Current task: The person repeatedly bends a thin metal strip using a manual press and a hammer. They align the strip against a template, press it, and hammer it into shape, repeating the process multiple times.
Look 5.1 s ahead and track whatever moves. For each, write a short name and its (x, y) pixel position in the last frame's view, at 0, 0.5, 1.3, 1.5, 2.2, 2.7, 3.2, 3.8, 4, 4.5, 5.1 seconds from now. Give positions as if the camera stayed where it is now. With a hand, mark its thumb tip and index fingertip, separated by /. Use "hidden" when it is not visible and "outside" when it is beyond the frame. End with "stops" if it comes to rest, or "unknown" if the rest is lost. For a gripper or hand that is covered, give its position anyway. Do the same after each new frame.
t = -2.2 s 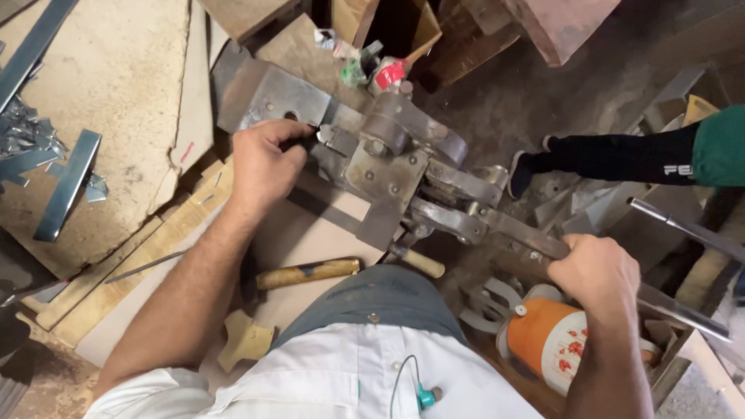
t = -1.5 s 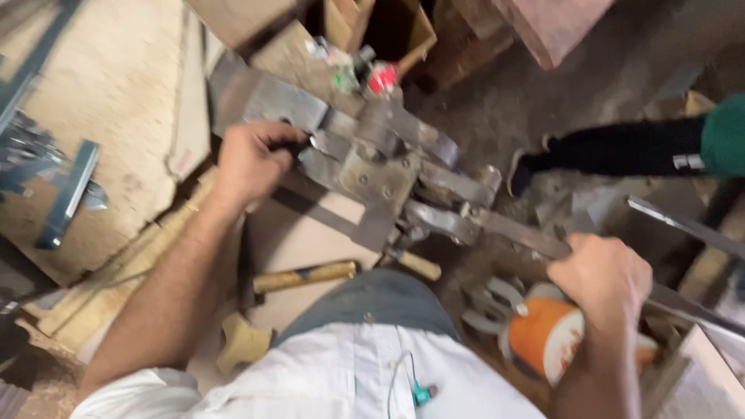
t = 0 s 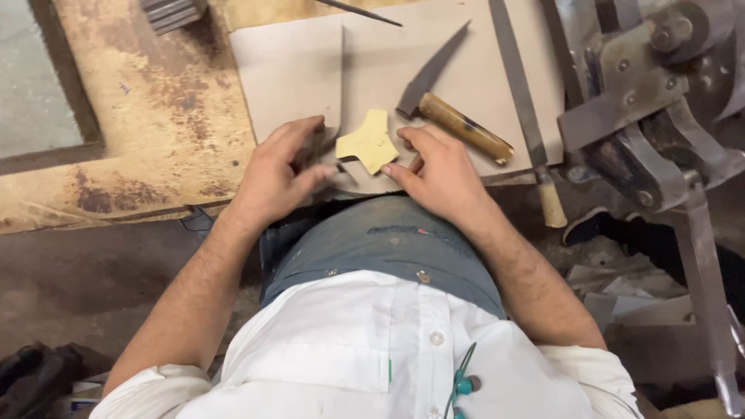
thin bent steel strip: (340, 122) (350, 97) (369, 98) (379, 97) (379, 97) (379, 97) (379, 97) (377, 115) (375, 111) (394, 103) (411, 98)
yellow Y-shaped template: (369, 142) (361, 128) (388, 143) (388, 143) (388, 143) (388, 143) (388, 143) (388, 143) (384, 146) (394, 142) (404, 142)
left hand: (332, 170)/(320, 117) (344, 166)/(350, 122) (352, 163)/(346, 107) (350, 151)/(344, 104) (369, 128)/(369, 94) (378, 135)/(379, 103) (367, 126)/(363, 97) (354, 173)/(345, 138) (360, 173)/(356, 137) (365, 159)/(361, 125) (363, 144)/(369, 140)
right hand: (388, 172)/(397, 136) (369, 142)/(376, 110) (423, 181)/(426, 157) (456, 234)/(434, 208) (712, 286)/(593, 208) unknown

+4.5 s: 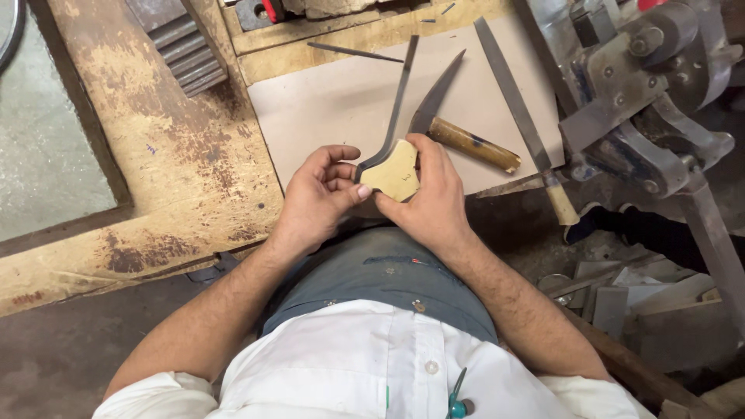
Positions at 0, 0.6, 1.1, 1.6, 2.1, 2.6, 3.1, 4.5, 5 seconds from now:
thin bent steel strip: (390, 134) (407, 129) (383, 132) (348, 121) (383, 129) (406, 136) (415, 140) outside outside
yellow Y-shaped template: (392, 172) (402, 172) (388, 176) (358, 159) (388, 174) (399, 177) (403, 178) (348, 173) (348, 173)
long steel press lever: (716, 256) (716, 256) (716, 256) (716, 256) (716, 256) (716, 256) (716, 256) (702, 275) (706, 309)
left hand: (366, 188)/(359, 155) (362, 175)/(368, 170) (352, 172)/(362, 162) (328, 159)/(334, 154) (355, 173)/(364, 162) (354, 171)/(365, 174) (358, 168)/(364, 172) outside outside
right hand: (381, 191)/(409, 137) (382, 194)/(423, 137) (410, 206)/(413, 141) (469, 168)/(433, 140) (388, 204)/(422, 139) (375, 205)/(416, 137) (375, 198)/(409, 141) (635, 226)/(672, 227) (651, 269)/(679, 261)

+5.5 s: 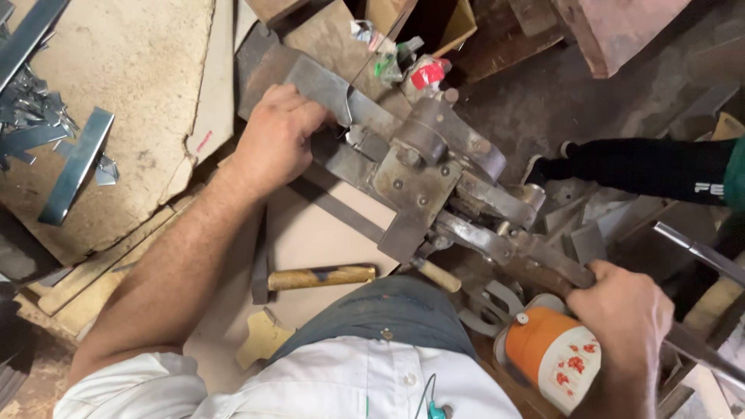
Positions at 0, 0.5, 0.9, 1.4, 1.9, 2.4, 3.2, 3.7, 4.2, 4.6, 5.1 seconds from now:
thin bent steel strip: (349, 114) (347, 114) (360, 110) (347, 117) (252, 232) (245, 320) (313, 274) (320, 263) (276, 281) (306, 286) (298, 152)
yellow Y-shaped template: (263, 338) (263, 338) (263, 338) (263, 338) (263, 338) (276, 342) (315, 319) (319, 308) (300, 319) (237, 311) (237, 311)
long steel press lever: (625, 300) (621, 298) (631, 306) (621, 300) (575, 326) (575, 326) (575, 326) (575, 326) (575, 326) (575, 326) (560, 265)
left hand: (301, 132)/(323, 122) (301, 134)/(325, 123) (300, 128)/(325, 117) (295, 132)/(323, 126) (256, 281)/(243, 270) (232, 363)/(239, 360) (287, 320)/(290, 311) (294, 307)/(294, 304) (273, 317)/(272, 312) (297, 310)/(303, 292) (288, 168)/(298, 159)
right hand: (574, 292)/(582, 270) (570, 286)/(576, 264) (565, 285)/(585, 277) (549, 280)/(570, 277) (421, 296)/(433, 276) (289, 356)/(271, 298) (318, 339)/(321, 269) (324, 329)/(331, 263) (310, 319)/(305, 292) (354, 282)/(340, 286) (489, 240)/(520, 205)

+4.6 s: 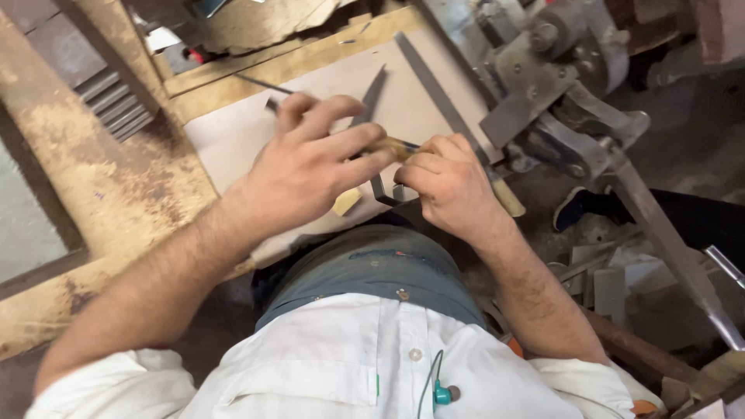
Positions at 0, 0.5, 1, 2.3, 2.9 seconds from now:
thin bent steel strip: (370, 157) (414, 14) outside outside (248, 142)
long steel press lever: (673, 244) (646, 237) (677, 268) (658, 278) (659, 218)
left hand: (356, 174)/(373, 154) (395, 28)/(410, 22) outside outside (268, 162)/(282, 165)
right hand: (414, 179)/(400, 176) (559, 199)/(614, 172) (619, 244)/(642, 237) (585, 226)/(604, 231) (442, 181)/(458, 163)

